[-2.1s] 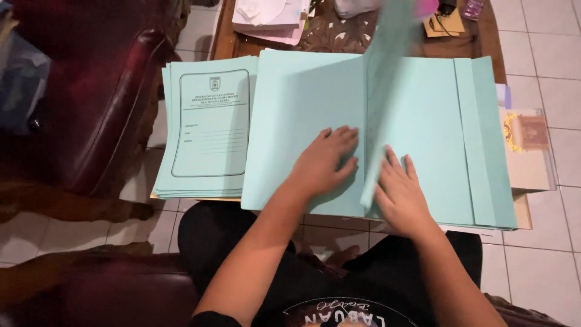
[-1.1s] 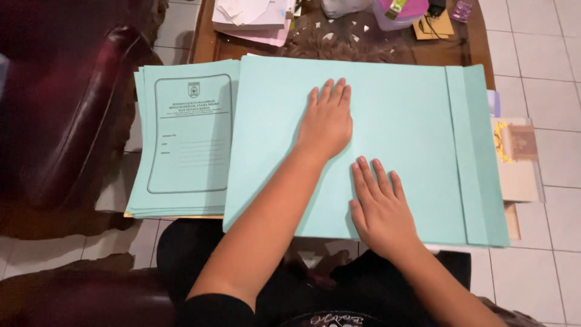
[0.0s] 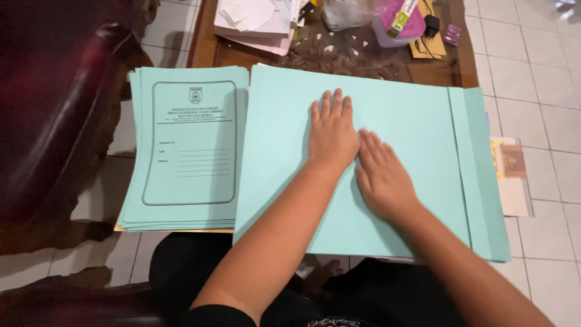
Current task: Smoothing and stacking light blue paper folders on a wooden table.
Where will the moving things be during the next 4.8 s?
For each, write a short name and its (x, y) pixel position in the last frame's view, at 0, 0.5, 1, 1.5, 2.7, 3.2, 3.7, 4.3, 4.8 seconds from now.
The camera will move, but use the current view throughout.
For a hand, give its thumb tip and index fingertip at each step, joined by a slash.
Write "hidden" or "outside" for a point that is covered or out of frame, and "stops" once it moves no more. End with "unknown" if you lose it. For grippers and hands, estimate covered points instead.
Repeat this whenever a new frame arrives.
light blue paper folder: (363, 165) (362, 167) (368, 170) (366, 173) (354, 175) (354, 175) (365, 170) stops
left hand: (352, 129)/(347, 100) (352, 123)/(344, 95) (373, 135)/(372, 109) (389, 129)/(375, 115) (396, 126)/(376, 98) (391, 122)/(372, 95) (355, 119)/(359, 96) (348, 111)/(343, 94) (361, 120)/(359, 100)
right hand: (358, 169)/(357, 140) (355, 125)/(358, 99) (364, 228)/(372, 193) (439, 204)/(464, 186) (455, 209)/(465, 183) (442, 107)/(449, 91) (365, 220)/(363, 184) (353, 102)/(355, 81) (387, 174)/(391, 147)

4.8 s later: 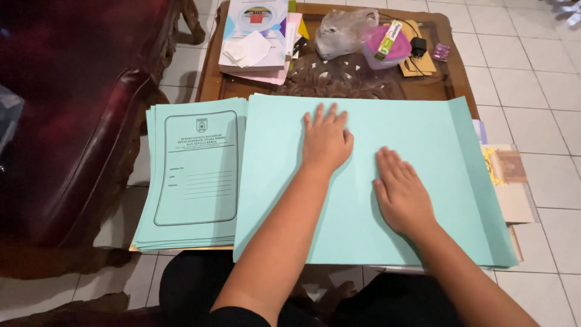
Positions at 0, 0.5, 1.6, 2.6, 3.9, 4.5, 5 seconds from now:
light blue paper folder: (363, 180) (364, 181) (368, 181) (362, 176) (306, 165) stops
light blue paper folder: (198, 171) (198, 171) (198, 171) (198, 171) (207, 165) (138, 169) (369, 122)
left hand: (347, 133)/(345, 115) (356, 114)/(348, 96) (373, 246)/(361, 203) (372, 201)/(369, 171) (160, 235)/(136, 236) (62, 248)/(63, 237) (305, 250)/(295, 238)
right hand: (375, 181)/(378, 156) (384, 176)/(407, 155) (350, 117)/(356, 99) (436, 177)/(465, 159) (205, 258)/(204, 229) (163, 277)/(188, 229) (442, 197)/(456, 173)

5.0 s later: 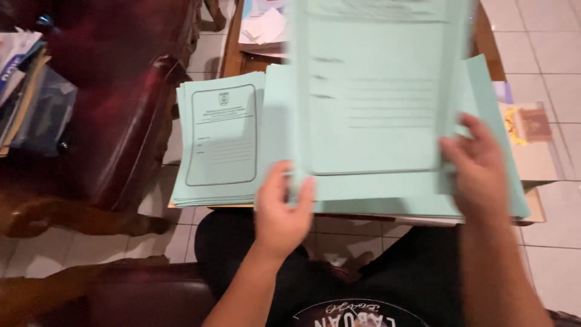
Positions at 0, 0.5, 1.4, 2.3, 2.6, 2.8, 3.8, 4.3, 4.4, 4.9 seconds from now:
light blue paper folder: (377, 77) (429, 136) (427, 135) (427, 134) (426, 134) (428, 132) (377, 139) stops
left hand: (311, 181)/(302, 173) (372, 178)/(367, 149) (377, 195)/(369, 147) (376, 195)/(369, 147) (376, 195)/(368, 147) (375, 194)/(368, 146) (414, 165)/(399, 147) (357, 111)/(358, 86) (354, 111)/(352, 83) (344, 105)/(346, 84)
right hand: (445, 142)/(460, 118) (495, 177)/(499, 151) (491, 174)/(495, 150) (487, 176)/(499, 160) (487, 175)/(496, 162) (508, 166)/(500, 157) (373, 189)/(373, 172) (367, 154)/(364, 127) (364, 126)/(361, 100) (365, 138)/(363, 113)

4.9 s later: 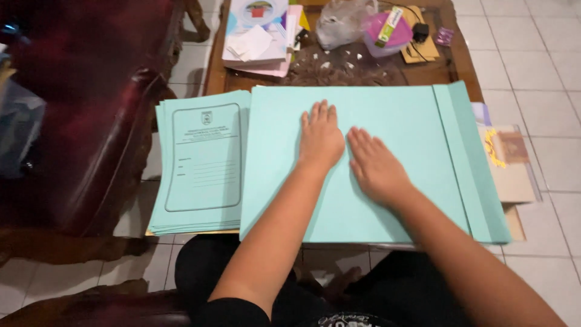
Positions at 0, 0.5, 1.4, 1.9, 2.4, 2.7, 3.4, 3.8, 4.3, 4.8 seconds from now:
light blue paper folder: (363, 163) (360, 164) (363, 165) (359, 166) (367, 165) (366, 167) (359, 168) (352, 168) (349, 168) (356, 166)
left hand: (330, 129)/(332, 107) (328, 130)/(329, 109) (370, 167)/(372, 141) (363, 99)/(350, 80) (371, 192)/(359, 160) (370, 204)/(359, 172) (379, 141)/(361, 116) (378, 144)/(368, 120) (377, 141)/(366, 116) (376, 145)/(363, 121)
right hand: (352, 162)/(349, 136) (347, 145)/(346, 121) (375, 201)/(388, 176) (373, 207)/(386, 182) (376, 207)/(387, 181) (395, 196)/(407, 173) (445, 194)/(462, 176) (439, 124)/(457, 108) (439, 126)/(452, 112) (445, 198)/(465, 179)

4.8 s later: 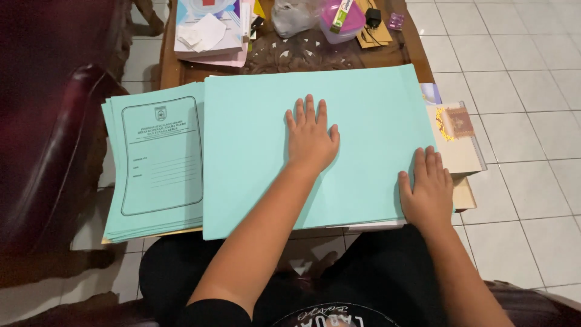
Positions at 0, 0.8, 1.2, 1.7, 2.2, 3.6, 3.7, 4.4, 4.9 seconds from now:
stack of unfolded light blue folders: hidden (328, 150) (328, 147) (335, 125) (353, 50) (359, 86) (365, 85) (350, 74) (336, 137)
left hand: (334, 127)/(321, 104) (325, 125)/(320, 105) (197, 133)/(177, 129) (189, 134)/(182, 134) (160, 112)/(153, 81) (197, 116)/(141, 71) (182, 116)/(141, 89) (216, 137)/(203, 124) (221, 127)/(214, 119)
right hand: (402, 173)/(419, 153) (436, 143)/(427, 137) (437, 151)/(434, 129) (472, 153)/(467, 132) (482, 141)/(489, 124) (538, 115)/(538, 100) (551, 112)/(552, 90) (481, 140)/(490, 119) (443, 128)/(439, 120)

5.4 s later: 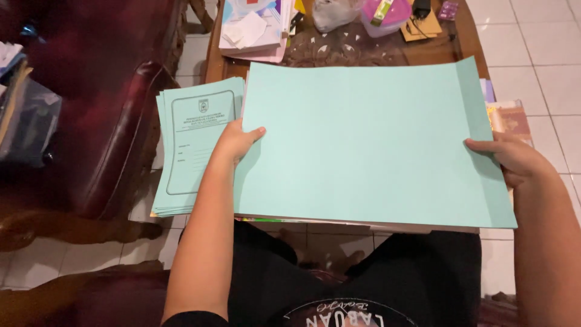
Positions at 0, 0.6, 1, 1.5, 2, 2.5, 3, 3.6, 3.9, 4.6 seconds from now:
left hand: (263, 130)/(261, 124) (261, 130)/(259, 126) (258, 131)/(256, 124) (264, 132)/(241, 121) (347, 158)/(344, 134) (346, 158)/(344, 132) (334, 152)/(327, 129) (285, 171)/(288, 163) (202, 167)/(195, 158) (193, 180)/(159, 182)
right hand: (466, 142)/(462, 142) (464, 143)/(466, 139) (484, 132)/(500, 114) (347, 174)/(354, 144) (358, 172)/(363, 140) (422, 82)/(441, 65) (329, 108)/(330, 86) (281, 141)/(272, 119) (239, 150)/(233, 126) (231, 152)/(225, 134)

